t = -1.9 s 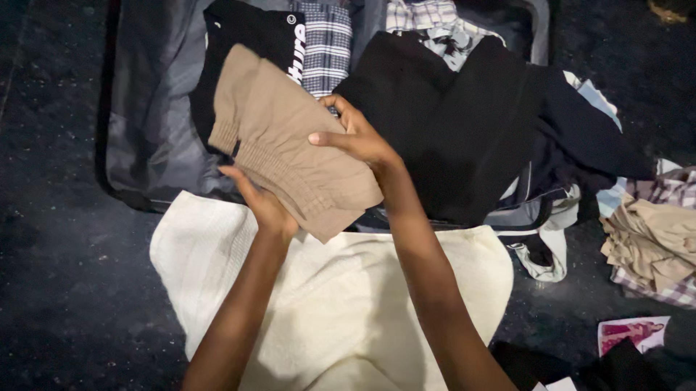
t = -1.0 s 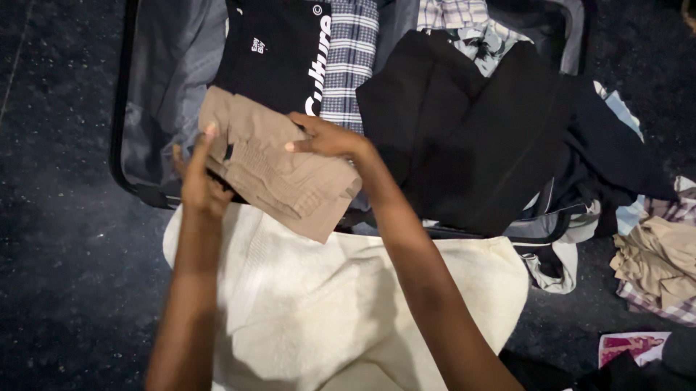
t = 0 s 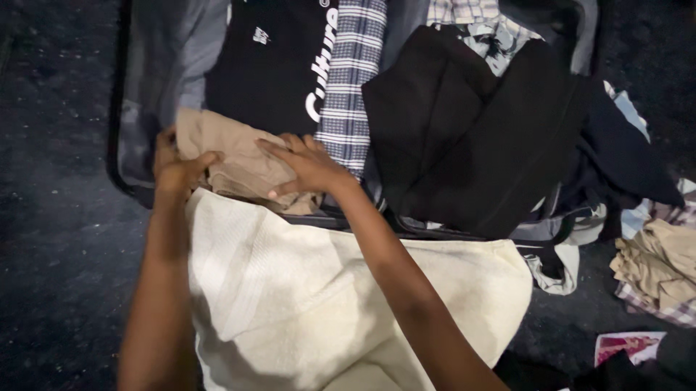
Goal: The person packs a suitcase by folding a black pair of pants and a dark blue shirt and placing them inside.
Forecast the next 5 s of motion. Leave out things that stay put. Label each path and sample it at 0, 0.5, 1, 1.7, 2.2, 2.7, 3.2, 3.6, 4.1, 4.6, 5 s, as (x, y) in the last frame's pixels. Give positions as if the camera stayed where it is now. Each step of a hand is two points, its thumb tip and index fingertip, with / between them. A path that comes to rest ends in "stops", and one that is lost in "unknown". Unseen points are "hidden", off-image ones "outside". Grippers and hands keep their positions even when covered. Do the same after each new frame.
folded tan shorts: (245, 161) (232, 159) (219, 154) (220, 153) (220, 154) (215, 150) stops
black pants: (471, 134) (471, 134) (471, 134) (471, 134) (471, 134) (471, 134) (471, 134) (462, 128) (457, 125) (459, 129) (467, 128)
left hand: (218, 159)/(177, 131) (206, 158)/(148, 123) (190, 146)/(177, 101) (250, 185)/(195, 114) (243, 185)/(199, 114) (351, 214)/(339, 167) (374, 220)/(365, 169) (373, 217)/(367, 170) stops
right hand: (274, 200)/(260, 144) (291, 204)/(261, 161) (278, 180)/(238, 160) (269, 204)/(249, 175) (266, 199)/(248, 173) (420, 181)/(423, 164) (466, 171)/(512, 158) (498, 174)/(534, 181) (501, 175)/(515, 184) (496, 186)/(522, 186) (449, 206)/(498, 170)

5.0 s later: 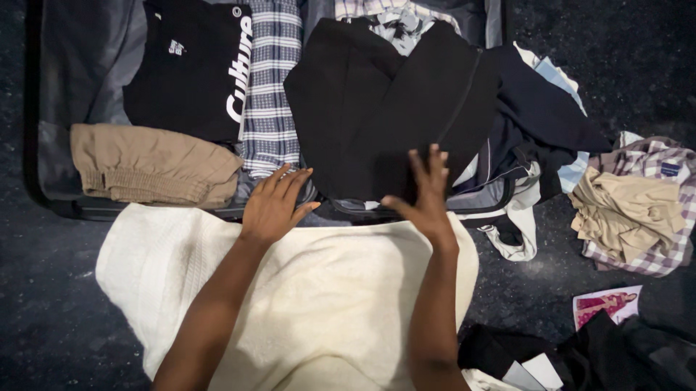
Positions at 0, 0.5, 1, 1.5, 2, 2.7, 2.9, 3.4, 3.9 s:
black pants: (391, 114) (391, 114) (389, 123) (370, 177) (357, 178) (361, 180) (363, 180) (337, 165) (299, 143)
left hand: (317, 205)/(307, 169) (316, 204)/(307, 168) (335, 200)/(352, 192) (274, 181)/(327, 179) (269, 145)/(321, 148) (350, 157)/(319, 140) (337, 151)/(307, 138) (265, 145)/(239, 140) (188, 157)/(170, 146)
right hand: (391, 189)/(427, 148) (394, 200)/(397, 155) (404, 201)/(401, 169) (346, 265)/(346, 238) (408, 170)/(457, 131) (417, 197)/(429, 183) (440, 193)/(441, 181) (481, 146)/(450, 151) (534, 154)/(549, 118)

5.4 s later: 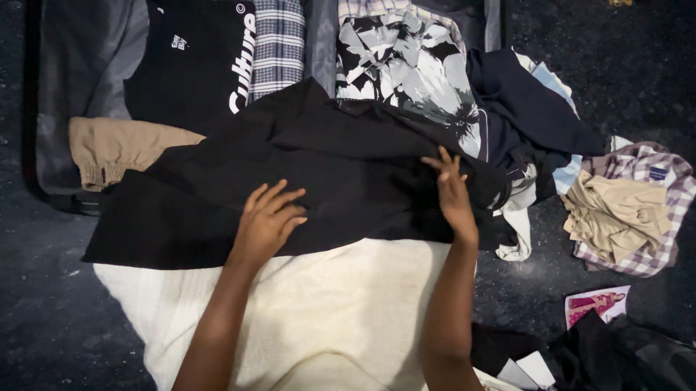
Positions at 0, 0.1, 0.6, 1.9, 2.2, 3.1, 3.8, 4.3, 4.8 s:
black pants: (310, 179) (310, 179) (308, 178) (305, 175) (308, 176) (305, 181) (298, 219) (295, 226) (293, 226)
left hand: (304, 219)/(300, 211) (304, 224)/(308, 220) (309, 219)/(311, 212) (317, 241)/(310, 236) (311, 259)/(311, 244) (234, 239)/(244, 223) (160, 323)/(193, 290) (273, 310)/(263, 286) (259, 273)/(272, 260)
right hand: (425, 176)/(430, 151) (422, 169)/(437, 143) (427, 146)/(433, 139) (373, 217)/(369, 218) (346, 237)/(343, 225) (425, 210)/(426, 203) (470, 299)/(452, 270) (419, 293)/(430, 263) (429, 214)/(433, 213)

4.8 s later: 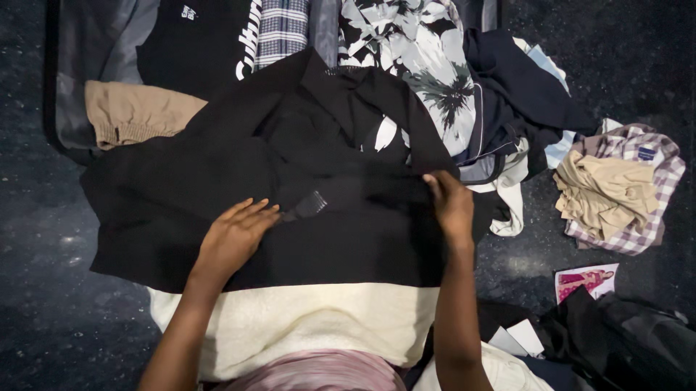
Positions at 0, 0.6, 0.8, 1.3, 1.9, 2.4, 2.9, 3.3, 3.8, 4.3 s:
left hand: (262, 228)/(275, 217) (268, 225)/(277, 218) (269, 224)/(277, 216) (270, 231)/(287, 216) (280, 235)/(268, 193) (195, 204)/(213, 173) (135, 213)/(153, 187) (122, 236)/(147, 204) (114, 234)/(123, 208) (117, 220)/(106, 200)
right hand: (428, 177)/(433, 177) (479, 107)/(479, 98) (394, 149)/(395, 141) (361, 222)/(360, 204) (378, 230)/(384, 209) (441, 224)/(454, 224) (469, 242)/(466, 238) (465, 268)/(459, 258) (468, 242)/(480, 234) (470, 241)/(482, 228)

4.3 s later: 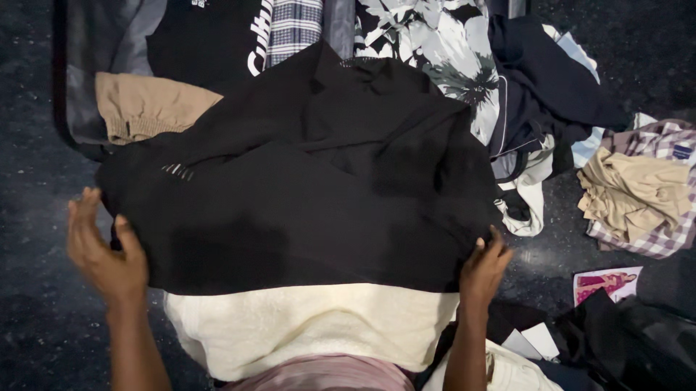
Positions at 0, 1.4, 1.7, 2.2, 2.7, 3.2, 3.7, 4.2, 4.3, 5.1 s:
left hand: (125, 214)/(114, 194) (357, 281)/(342, 228) (361, 286)/(346, 229) (343, 303)/(336, 269) (323, 228)/(316, 210) (254, 192)/(208, 171) (263, 192)/(228, 169) (345, 222)/(336, 195) (359, 233)/(352, 198) (249, 249)/(251, 207)
right hand: (480, 239)/(493, 227) (453, 241)/(485, 244) (423, 230)/(437, 232) (280, 208)/(314, 174) (316, 220)/(334, 184) (304, 236)/(330, 195) (336, 207)/(357, 180) (319, 245)/(347, 214) (332, 240)/(360, 218) (494, 238)/(484, 237)

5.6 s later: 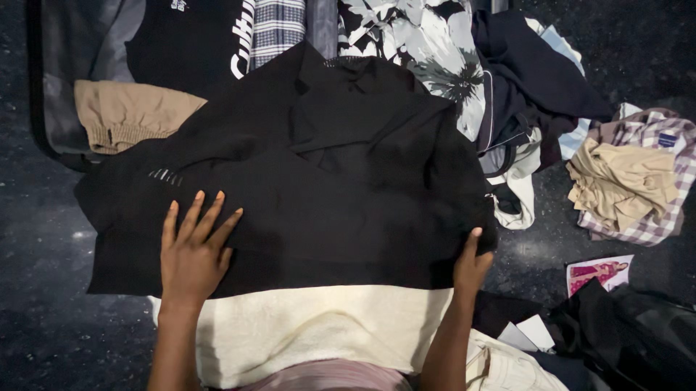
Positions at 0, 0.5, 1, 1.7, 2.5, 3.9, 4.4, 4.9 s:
black pants: (294, 185) (297, 186) (293, 184) (293, 184) (297, 176) (287, 193) (281, 209) (279, 212)
left hand: (232, 250)/(241, 212) (175, 222)/(194, 194) (128, 245)/(144, 204) (275, 156)/(280, 135) (331, 199)/(330, 158) (75, 139)/(81, 120) unknown
right hand: (476, 232)/(472, 237) (497, 256)/(494, 247) (472, 264)/(510, 253) (406, 113)/(410, 93) (548, 20)/(549, 11) (452, 156)/(463, 144) (517, 190)/(518, 179) (524, 215)/(521, 202)

